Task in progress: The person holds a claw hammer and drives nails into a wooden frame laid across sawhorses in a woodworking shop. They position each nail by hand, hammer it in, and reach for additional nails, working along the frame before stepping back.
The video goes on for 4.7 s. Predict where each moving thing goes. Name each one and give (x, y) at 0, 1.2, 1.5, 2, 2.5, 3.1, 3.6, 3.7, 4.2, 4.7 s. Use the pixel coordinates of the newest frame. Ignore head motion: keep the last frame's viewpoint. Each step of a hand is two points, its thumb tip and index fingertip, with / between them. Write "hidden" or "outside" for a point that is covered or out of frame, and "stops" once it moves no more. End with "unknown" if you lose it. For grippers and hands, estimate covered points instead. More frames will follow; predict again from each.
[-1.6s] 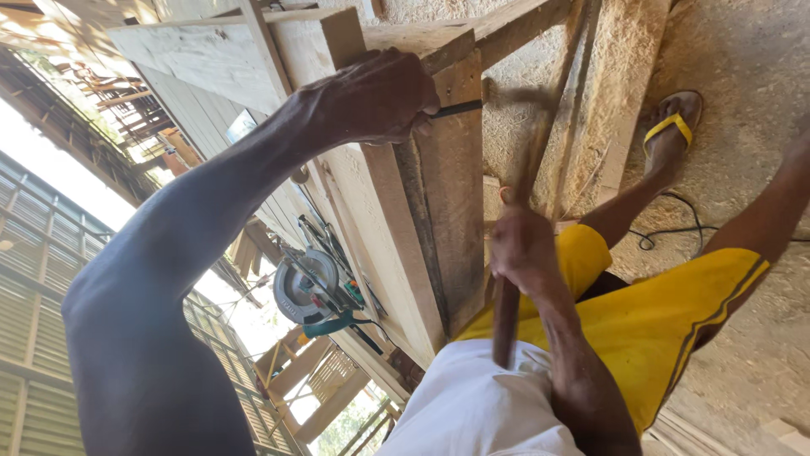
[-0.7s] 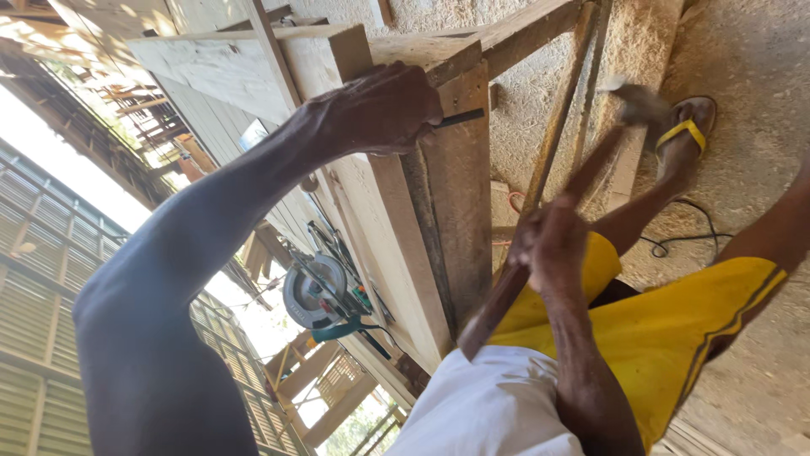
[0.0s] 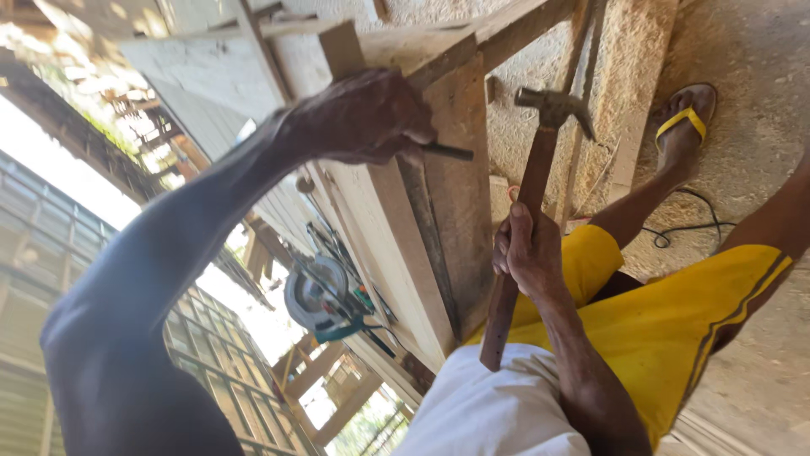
claw hammer with wooden handle: (532, 190) (520, 197) (532, 187) (521, 187) (545, 135) (576, 141) (597, 189) (540, 214) (556, 216) (530, 217)
dark metal nail punch: (430, 147) (440, 113) (440, 112) (444, 113) (457, 130) (441, 138) (442, 136) (443, 136) (441, 136) (433, 134)
left hand: (427, 150)/(421, 142) (431, 135)/(425, 123) (431, 131)/(426, 123) (436, 136)/(428, 124) (466, 156)/(459, 149) (458, 139)/(460, 135) (454, 132)/(457, 126) (452, 132)/(454, 126) (453, 133)/(454, 127) (445, 132)/(448, 123)
right hand: (514, 205)/(504, 232) (509, 206)/(508, 238) (515, 202)/(510, 233) (505, 201)/(506, 228) (472, 166)/(475, 160) (522, 174)/(527, 185) (561, 205)/(548, 240) (532, 222)/(526, 254) (543, 226)/(531, 253) (541, 226)/(527, 259)

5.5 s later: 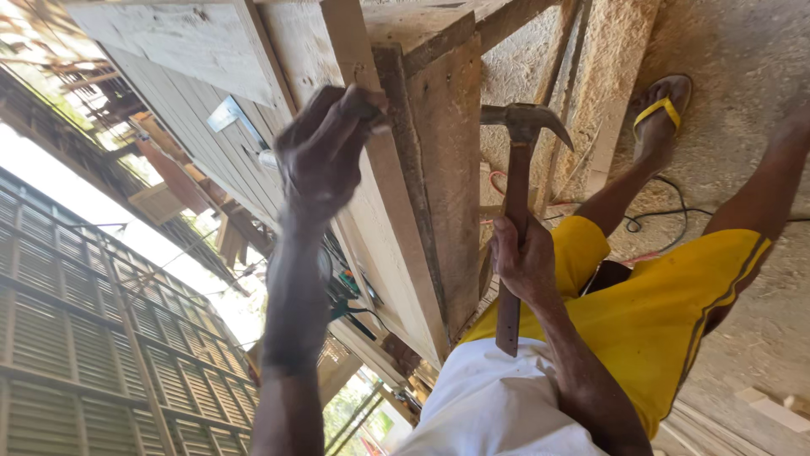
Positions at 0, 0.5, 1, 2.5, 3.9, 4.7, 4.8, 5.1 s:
claw hammer with wooden handle: (516, 203) (490, 193) (440, 177) (499, 180) (556, 197) (523, 191) (534, 198) (506, 187)
dark metal nail punch: (370, 114) (395, 93) (315, 29) (399, 104) (372, 77) (405, 103) stops
left hand: (377, 112)/(380, 103) (389, 100)/(398, 98) (335, 46)/(344, 43) (368, 103)/(402, 98) (373, 97)/(387, 96) (378, 98)/(403, 101) stops
right hand: (496, 219)/(498, 236) (476, 220)/(489, 226) (433, 204)/(450, 207) (489, 214)/(510, 217) (509, 216)/(510, 207) (500, 216)/(514, 218) (506, 218)/(519, 220) (495, 219)/(510, 220)

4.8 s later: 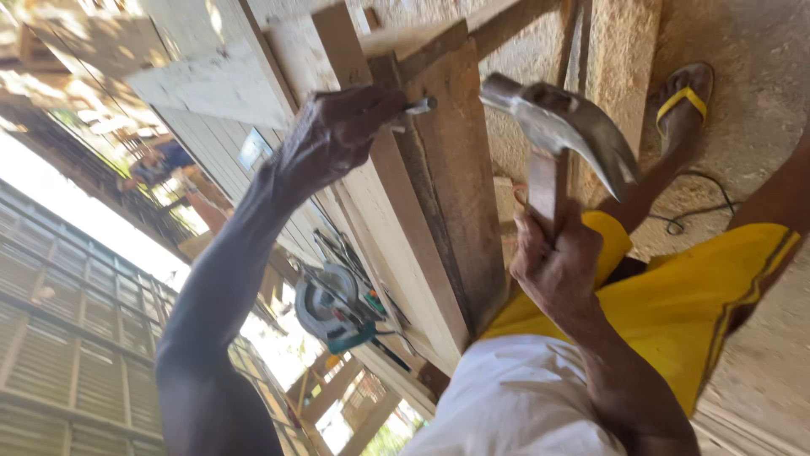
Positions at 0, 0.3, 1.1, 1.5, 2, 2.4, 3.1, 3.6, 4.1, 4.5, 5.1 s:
claw hammer with wooden handle: (547, 190) (517, 182) (525, 178) (569, 168) (511, 185) (541, 184) (511, 187) (512, 188) (505, 189) (565, 165) (584, 161)
dark metal nail punch: (408, 109) (410, 111) (413, 104) (412, 110) (411, 114) (411, 108) (412, 112) (410, 105) (407, 114) (451, 91) (483, 72)
left hand: (382, 106)/(404, 107) (378, 107)/(406, 106) (377, 105)/(405, 103) (376, 110)/(409, 110) (384, 111)/(404, 105) (381, 106)/(402, 103) (382, 110)/(405, 107) (382, 104)/(403, 100) (384, 114)/(404, 108) (423, 94)/(440, 83) (461, 85)/(458, 71)
right hand: (519, 214)/(534, 215) (508, 215)/(524, 215) (512, 213)/(526, 216) (536, 200)/(536, 210) (499, 215)/(519, 214) (514, 212)/(530, 210) (495, 217)/(520, 223) (492, 217)/(515, 224) (495, 219)/(516, 223) (534, 195)/(550, 203) (545, 188)/(568, 198)

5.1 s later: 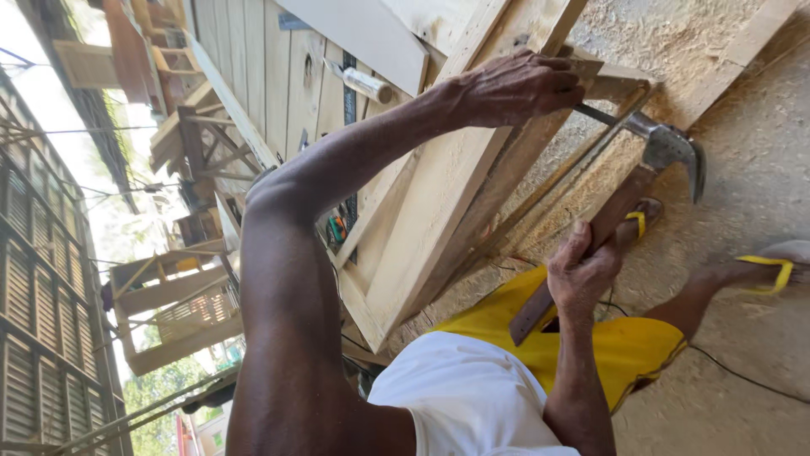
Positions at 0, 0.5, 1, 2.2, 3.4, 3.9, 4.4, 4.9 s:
claw hammer with wooden handle: (614, 215) (637, 214) (633, 209) (583, 207) (583, 205) (579, 209) (559, 205) (569, 217)
dark metal nail punch: (585, 109) (592, 110) (600, 111) (553, 101) (538, 93) (539, 95) (540, 98) (553, 84)
left hand: (562, 106)/(569, 95) (571, 108)/(574, 97) (586, 107)/(582, 99) (544, 95)/(538, 95) (527, 80)/(529, 88) (532, 79)/(529, 92) (529, 86)/(531, 99) (534, 81)/(537, 96)
right hand: (578, 218)/(580, 234) (595, 222)/(591, 238) (595, 219)/(590, 235) (554, 218)/(549, 229) (554, 215)/(551, 224) (553, 220)/(550, 223) (540, 221)/(535, 225) (545, 229)/(542, 237)

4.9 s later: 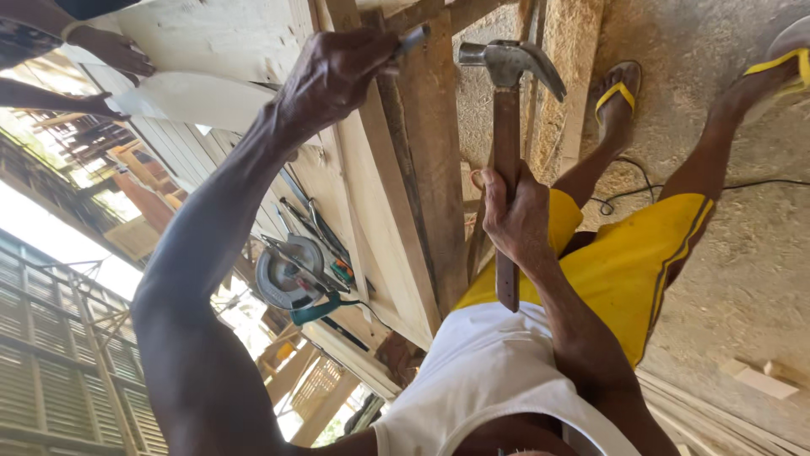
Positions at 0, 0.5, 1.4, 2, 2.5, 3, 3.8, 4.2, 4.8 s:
claw hammer with wooden handle: (506, 149) (504, 136) (495, 140) (506, 144) (473, 144) (417, 153) (631, 56) (574, 53) (391, 77)
dark metal nail punch: (402, 44) (399, 57) (400, 63) (398, 65) (284, 43) (293, 92) (506, 223) (449, 214) (409, 247)
left hand: (385, 53)/(397, 64) (377, 51)/(385, 59) (376, 56)/(387, 62) (374, 54)/(397, 60) (312, 63)/(317, 54) (310, 98)/(305, 83) (515, 236)/(513, 235) (464, 227)/(459, 218) (407, 241)/(407, 242)
right hand: (488, 175)/(496, 182) (481, 165)/(491, 172) (476, 168)/(487, 173) (474, 169)/(482, 174) (458, 169)/(470, 175) (423, 175)/(439, 176) (592, 91)/(633, 90) (545, 87)/(593, 54) (394, 110)/(420, 72)

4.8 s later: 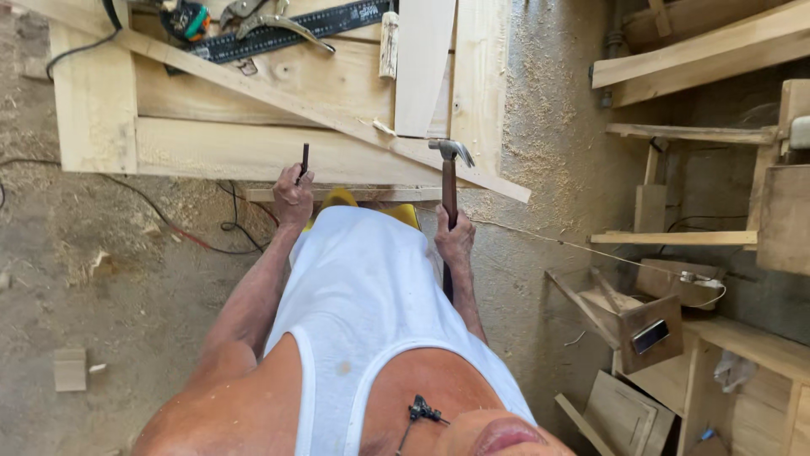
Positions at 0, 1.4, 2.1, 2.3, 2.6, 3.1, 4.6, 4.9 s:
claw hammer with wooden handle: (449, 203) (382, 239) (351, 181) (360, 166) (357, 154) (347, 144) (329, 131) (328, 135)
dark metal nail punch: (302, 166) (215, 266) (237, 239) (239, 219) (215, 166) (190, 124) stops
left hand: (312, 168)/(306, 163) (229, 263)/(231, 261) (248, 232)/(253, 236) (250, 214)/(252, 215) (224, 161)/(221, 162) (191, 116)/(183, 110) (194, 115)/(182, 102) (192, 111)/(183, 103)
right hand: (438, 205)/(445, 212) (370, 247)/(383, 250) (350, 195)/(361, 193) (354, 176)/(363, 173) (347, 162)/(357, 143) (339, 155)/(355, 141) (314, 140)/(336, 147) (309, 143)/(333, 151)

